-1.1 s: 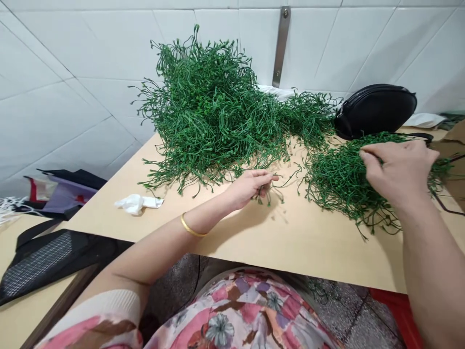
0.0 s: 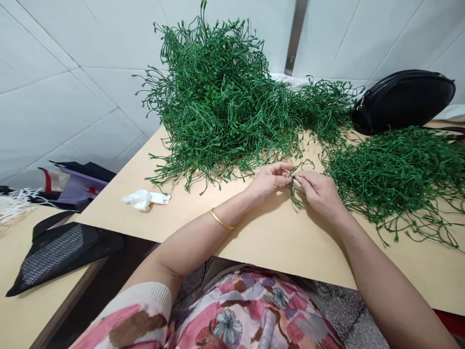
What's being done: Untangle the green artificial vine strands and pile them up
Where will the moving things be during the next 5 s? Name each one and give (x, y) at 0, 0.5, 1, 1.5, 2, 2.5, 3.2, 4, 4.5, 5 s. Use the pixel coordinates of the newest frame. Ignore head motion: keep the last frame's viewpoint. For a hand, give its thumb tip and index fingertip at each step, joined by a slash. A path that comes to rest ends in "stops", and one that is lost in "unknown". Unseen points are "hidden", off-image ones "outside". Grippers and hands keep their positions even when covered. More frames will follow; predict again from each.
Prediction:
small tangle of green vine strands: (296, 188) (290, 190) (292, 193) (294, 192) (294, 188) (291, 196) (295, 203) (296, 186) (294, 191) (295, 187)
left hand: (293, 182)/(295, 172) (288, 181)/(289, 179) (292, 183)/(292, 185) (298, 186)/(294, 187) (290, 184)/(290, 185) (288, 189)/(295, 193) (292, 190)/(297, 196) (296, 180)/(291, 186) (298, 185)/(295, 189) (295, 184)/(290, 194)
right hand: (298, 179)/(295, 187) (300, 181)/(295, 185) (296, 190)/(294, 189) (302, 185)/(300, 186) (296, 185)/(296, 185) (297, 192)/(306, 201) (299, 195)/(312, 205) (311, 177)/(307, 183) (299, 184)/(297, 183) (301, 184)/(301, 186)

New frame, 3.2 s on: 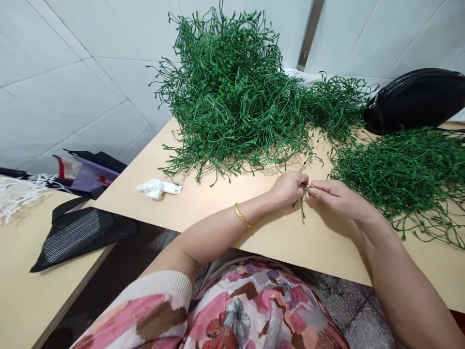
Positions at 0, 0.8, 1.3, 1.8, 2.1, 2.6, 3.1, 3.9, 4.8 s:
small tangle of green vine strands: (304, 198) (305, 181) (302, 186) (303, 182) (305, 178) (303, 183) stops
left hand: (300, 186)/(305, 192) (306, 176)/(300, 181) (307, 180)/(304, 184) (304, 179)/(298, 189) (303, 178)/(298, 187) (303, 181)/(302, 189) (306, 176)/(303, 183) (305, 174)/(302, 177) (306, 178)/(306, 182)
right hand: (309, 190)/(320, 200) (321, 172)/(317, 178) (308, 180)/(306, 179) (310, 180)/(310, 182) (310, 178)/(308, 179) (310, 182)/(311, 184) (311, 180)/(305, 181) (310, 178)/(305, 172) (304, 175)/(305, 186)

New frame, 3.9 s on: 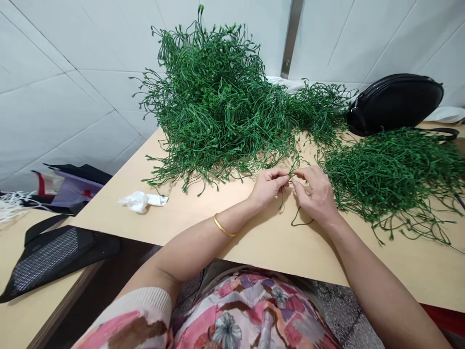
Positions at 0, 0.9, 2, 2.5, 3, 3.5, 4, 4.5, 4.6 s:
small tangle of green vine strands: (288, 185) (288, 189) (287, 183) (290, 183) (289, 188) (288, 217) (277, 185) (282, 183) (282, 184)
green vine strand with buds: hidden hidden hidden hidden hidden (314, 214) (311, 221) (378, 160) hidden
left hand: (291, 179)/(289, 183) (293, 183)/(293, 187) (293, 183)/(289, 186) (294, 180)/(289, 183) (294, 187)/(291, 191) (306, 215)/(298, 213) (288, 171)/(290, 178) (286, 175)/(288, 180) (288, 177)/(289, 182)
right hand: (297, 183)/(292, 177) (290, 181)/(293, 191) (326, 171)/(324, 176) (297, 177)/(303, 171) (291, 183)/(297, 194) (322, 212)/(318, 224) (307, 226)/(302, 216) (366, 165)/(367, 161) (369, 163)/(382, 150)

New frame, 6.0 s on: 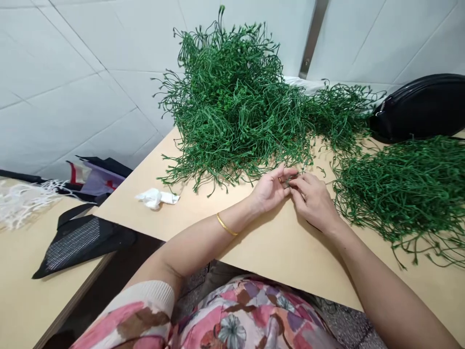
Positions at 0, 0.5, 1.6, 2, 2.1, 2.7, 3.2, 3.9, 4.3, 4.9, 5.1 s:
small tangle of green vine strands: (286, 183) (291, 187) (298, 181) (298, 184) (297, 184) (302, 184) (297, 186) hidden hidden hidden hidden
curved green vine strand: (317, 227) (317, 227) (317, 227) (317, 227) (317, 227) (317, 227) (317, 227) (317, 227) (321, 226) (327, 187) (331, 189)
left hand: (285, 161)/(296, 171) (298, 167)/(307, 169) (298, 178)/(297, 178) (297, 182)/(294, 183) (296, 182)/(293, 183) (300, 182)/(293, 182) (296, 187)/(293, 189) (316, 219)/(314, 216) (301, 192)/(294, 195) (295, 184)/(295, 187) (297, 182)/(298, 184)
right hand: (292, 189)/(287, 189) (295, 187)/(293, 187) (298, 178)/(299, 184) (305, 174)/(300, 182) (318, 164)/(301, 179) (309, 175)/(303, 184) (300, 181)/(296, 187) (372, 183)/(362, 194) (323, 228)/(317, 214) (328, 187)/(327, 183) (329, 178)/(323, 178)

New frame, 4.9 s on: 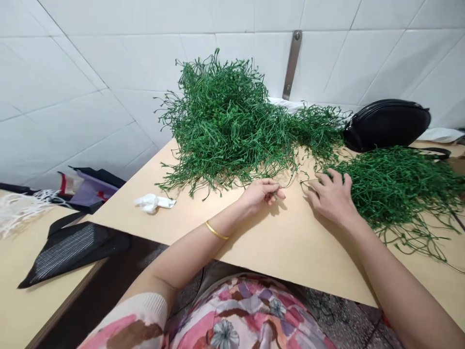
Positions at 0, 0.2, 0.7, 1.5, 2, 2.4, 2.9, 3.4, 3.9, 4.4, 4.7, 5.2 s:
curved green vine strand: (307, 187) (309, 187) (324, 170) hidden hidden hidden hidden hidden hidden hidden hidden hidden
thick clump of green vine strands: hidden hidden hidden hidden hidden hidden hidden hidden (294, 178) (288, 178) (296, 189) (280, 183)
left hand: (281, 186)/(281, 188) (283, 184)/(284, 185) (356, 265)/(354, 265) (309, 217)/(307, 216) (286, 187)/(281, 186) (285, 186)/(281, 187) (279, 184)/(281, 185) (293, 182)/(292, 177) (263, 172)/(263, 166) (279, 169)/(284, 168) (300, 171)/(295, 172) (294, 166)/(283, 168)
right hand: (310, 188)/(310, 186) (310, 180)/(305, 181) (330, 169)/(326, 173) (309, 172)/(311, 176) (311, 162)/(309, 166) (310, 185)/(310, 186) (328, 259)/(328, 264) (302, 168)/(299, 172) (369, 154)/(356, 164) (358, 155)/(348, 164) (349, 157)/(342, 164) (304, 172)/(308, 165)

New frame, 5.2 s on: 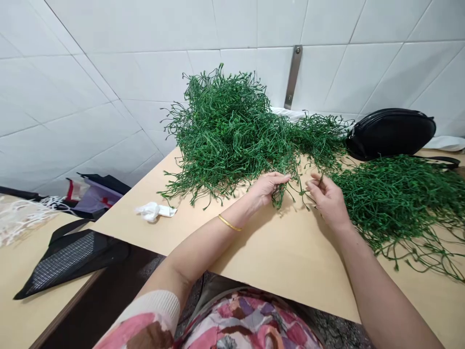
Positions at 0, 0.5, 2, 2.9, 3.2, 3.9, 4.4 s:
thick clump of green vine strands: (282, 193) (281, 195) (284, 191) (290, 195) (295, 199) (283, 203) (285, 203)
left hand: (295, 176)/(284, 179) (290, 177)/(284, 182) (291, 198)/(291, 193) (291, 190)/(286, 190) (289, 186)/(283, 187) (285, 193)/(281, 187) (288, 195)/(287, 193)
right hand: (306, 183)/(309, 175) (294, 193)/(290, 185) (293, 196)/(284, 180) (298, 193)/(287, 185) (312, 181)/(305, 183) (290, 197)/(287, 194) (292, 196)/(290, 199)

